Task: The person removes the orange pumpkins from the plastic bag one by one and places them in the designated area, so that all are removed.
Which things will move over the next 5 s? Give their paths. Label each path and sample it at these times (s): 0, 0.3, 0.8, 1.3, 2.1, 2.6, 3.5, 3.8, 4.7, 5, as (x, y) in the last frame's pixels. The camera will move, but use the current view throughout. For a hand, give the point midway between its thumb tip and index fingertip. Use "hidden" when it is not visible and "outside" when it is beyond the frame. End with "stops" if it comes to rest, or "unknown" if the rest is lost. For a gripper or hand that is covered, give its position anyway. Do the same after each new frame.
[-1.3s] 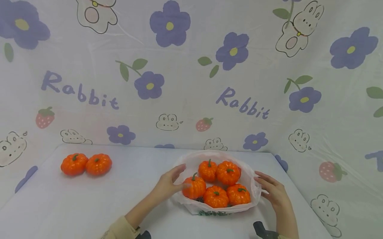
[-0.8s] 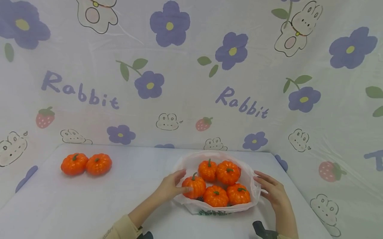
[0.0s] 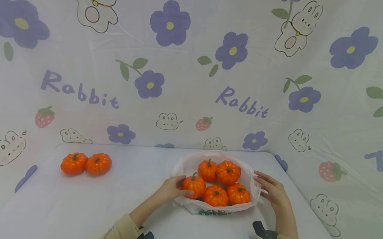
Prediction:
small orange pumpkin: (194, 187) (194, 187) (193, 184) (186, 176) (165, 163) (148, 160) (128, 158) (125, 158) (123, 161) (123, 161)
left hand: (193, 178) (193, 179) (193, 176) (187, 169) (167, 158) (152, 157) (135, 155) (132, 155) stops

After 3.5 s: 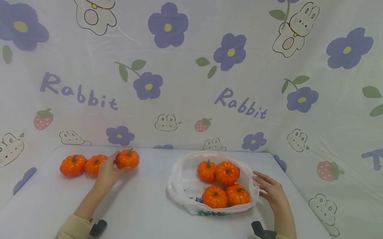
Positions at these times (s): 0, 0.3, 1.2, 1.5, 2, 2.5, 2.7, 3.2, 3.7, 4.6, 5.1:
left hand: (134, 156) (131, 156) (130, 158) (129, 157) (129, 157) (130, 154) (130, 153) (141, 151) (154, 153) (181, 160) (196, 169)

